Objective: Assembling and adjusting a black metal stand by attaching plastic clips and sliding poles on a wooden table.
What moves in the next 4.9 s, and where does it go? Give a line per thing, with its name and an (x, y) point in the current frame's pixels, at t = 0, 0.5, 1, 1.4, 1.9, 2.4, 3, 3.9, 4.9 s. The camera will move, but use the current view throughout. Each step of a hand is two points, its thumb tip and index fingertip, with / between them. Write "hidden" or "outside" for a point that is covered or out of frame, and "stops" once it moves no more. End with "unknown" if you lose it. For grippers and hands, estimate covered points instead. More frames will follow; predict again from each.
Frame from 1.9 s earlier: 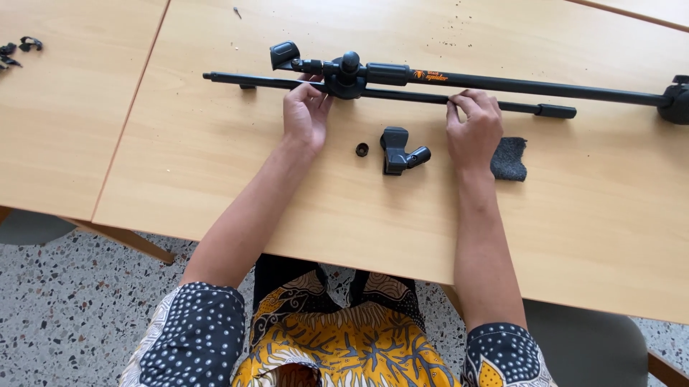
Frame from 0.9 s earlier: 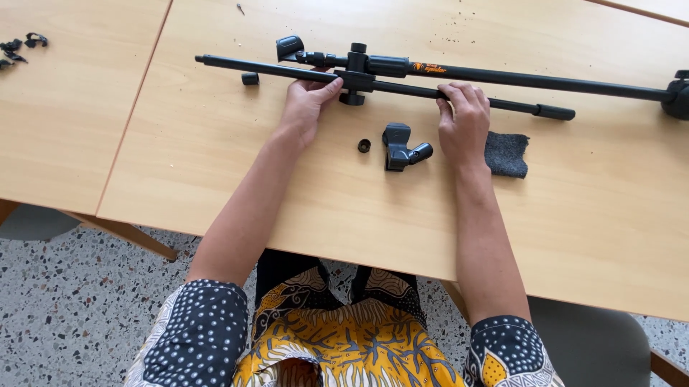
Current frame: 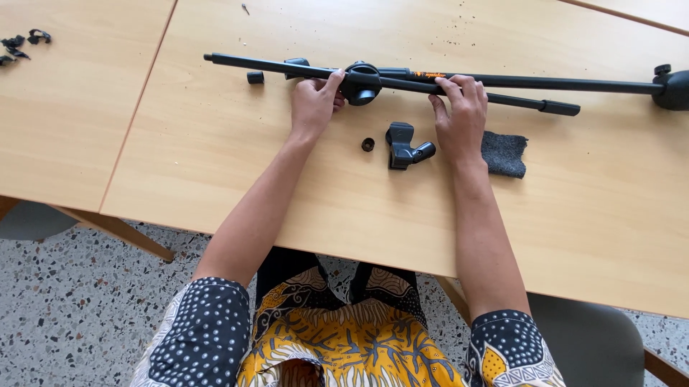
left hand: (342, 71)/(344, 93) (334, 62)/(337, 91) (341, 87)/(342, 63) (342, 88)/(340, 70) (344, 86)/(342, 71) (345, 88)/(343, 72) (343, 86)/(342, 70) (329, 76)/(342, 67) (326, 79)/(342, 68)
right hand: (432, 95)/(438, 78) (434, 81)/(432, 69) (432, 83)/(429, 71) (432, 84)/(431, 72) (360, 119)/(377, 94) (363, 84)/(369, 106) (337, 100)/(369, 98) (352, 86)/(361, 107) (366, 77)/(354, 101)

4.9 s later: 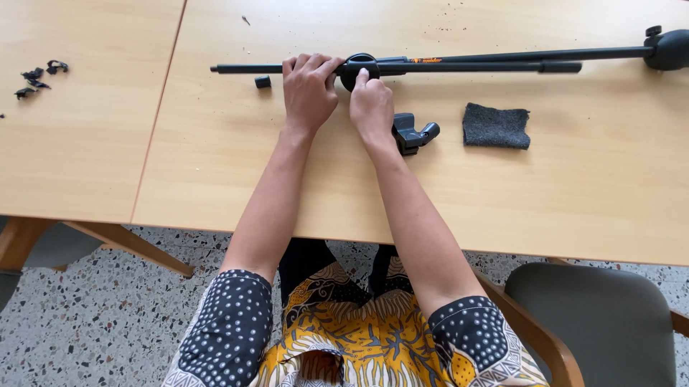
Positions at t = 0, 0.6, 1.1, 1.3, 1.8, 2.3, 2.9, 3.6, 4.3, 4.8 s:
left hand: (329, 73)/(344, 62) (328, 75)/(343, 64) (329, 76)/(344, 63) (348, 80)/(343, 64) (343, 76)/(344, 65) (346, 88)/(351, 56) (347, 87)/(352, 56) (325, 76)/(329, 65) (368, 152)/(366, 122) (354, 134)/(352, 119)
right hand: (366, 67)/(357, 93) (369, 69)/(356, 91) (371, 72)/(353, 91) (371, 64)/(361, 89) (376, 71)/(355, 93) (378, 70)/(363, 98) (375, 74)/(361, 91) (408, 70)/(405, 59) (423, 144)/(423, 122) (414, 143)/(421, 117)

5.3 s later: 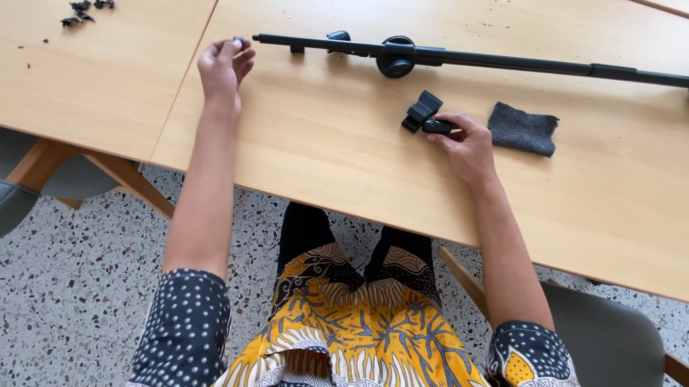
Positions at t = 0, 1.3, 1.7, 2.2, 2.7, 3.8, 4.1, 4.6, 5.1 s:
small black ring nut: (241, 44) (238, 35) (244, 34) (253, 35) (243, 23) (238, 31) (232, 32) (221, 36) (230, 20)
short black plastic sleeve clip: (297, 49) (297, 49) (297, 49) (297, 49) (297, 49) (297, 49) (297, 49) (251, 34) (251, 14)
left hand: (236, 44)/(236, 43) (236, 38)/(235, 24) (249, 40)/(239, 21) (244, 35)/(240, 19) (237, 33)/(240, 21) (236, 29)/(245, 34) (309, 56)/(280, 61) (241, 38)/(235, 41) (250, 22)/(240, 19)
right hand: (428, 138)/(433, 118) (462, 52)/(462, 41) (450, 59)/(454, 49) (444, 60)/(450, 48) (443, 61)/(450, 49) (443, 58)/(449, 49) (444, 53)/(453, 43) stops

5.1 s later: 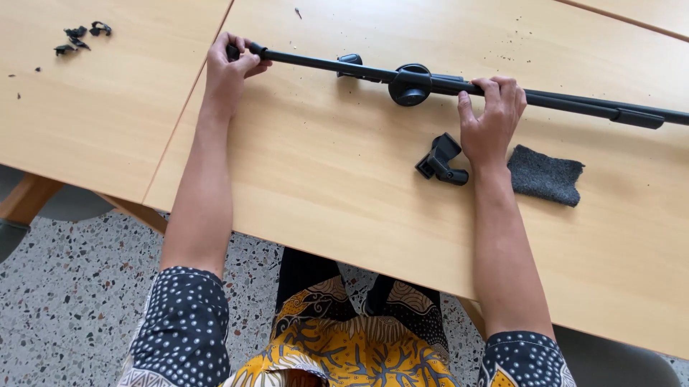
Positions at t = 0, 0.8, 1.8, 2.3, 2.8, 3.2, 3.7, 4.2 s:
small black ring nut: (233, 52) (235, 56) (243, 46) (246, 41) (251, 37) (255, 43) (265, 47) (263, 47)
short black plastic sleeve clip: (255, 48) (267, 53) (349, 66) (389, 73) stops
left hand: (254, 56)/(242, 53) (266, 55)/(248, 58) (391, 77)/(392, 72) (256, 39)/(252, 33) (258, 45)/(254, 25) (258, 50)/(255, 33) (262, 38)/(264, 34) (256, 55)/(255, 55)

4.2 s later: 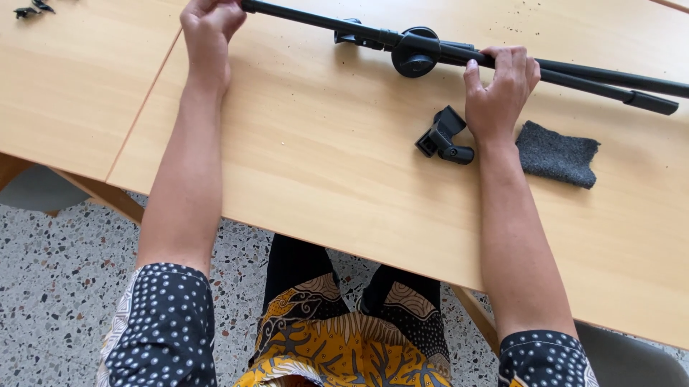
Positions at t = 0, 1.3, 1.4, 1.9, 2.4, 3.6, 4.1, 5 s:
small black ring nut: (245, 4) (249, 7) (252, 7) (252, 11) (253, 11) (255, 10) (256, 17) (254, 22)
left hand: (238, 15)/(235, 12) outside outside (233, 35)/outside outside (250, 4)/(261, 11) outside/(254, 30) outside/(242, 26)
right hand: (473, 63)/(481, 54) (474, 62)/(482, 53) (473, 62)/(482, 54) (475, 62)/(482, 54) (474, 62)/(482, 55) (475, 62)/(483, 53) (474, 67)/(479, 57) (449, 75)/(471, 70)

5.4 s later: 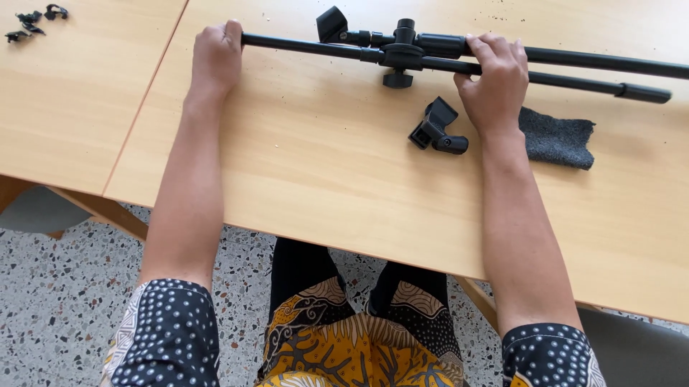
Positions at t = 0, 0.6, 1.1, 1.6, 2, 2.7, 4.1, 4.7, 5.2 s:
black plastic microphone clip: (436, 127) (436, 127) (287, 51) (197, 25) (193, 18) (193, 30) (190, 41) (193, 63) (193, 65)
left hand: (231, 25)/(230, 53) (437, 137)/(423, 94) (305, 79)/(296, 56) (216, 51)/(211, 28) (205, 44)/(205, 23) (169, 18)/(151, 16) (178, 47)/(174, 19) (166, 23)/(185, 21) (206, 52)/(185, 29)

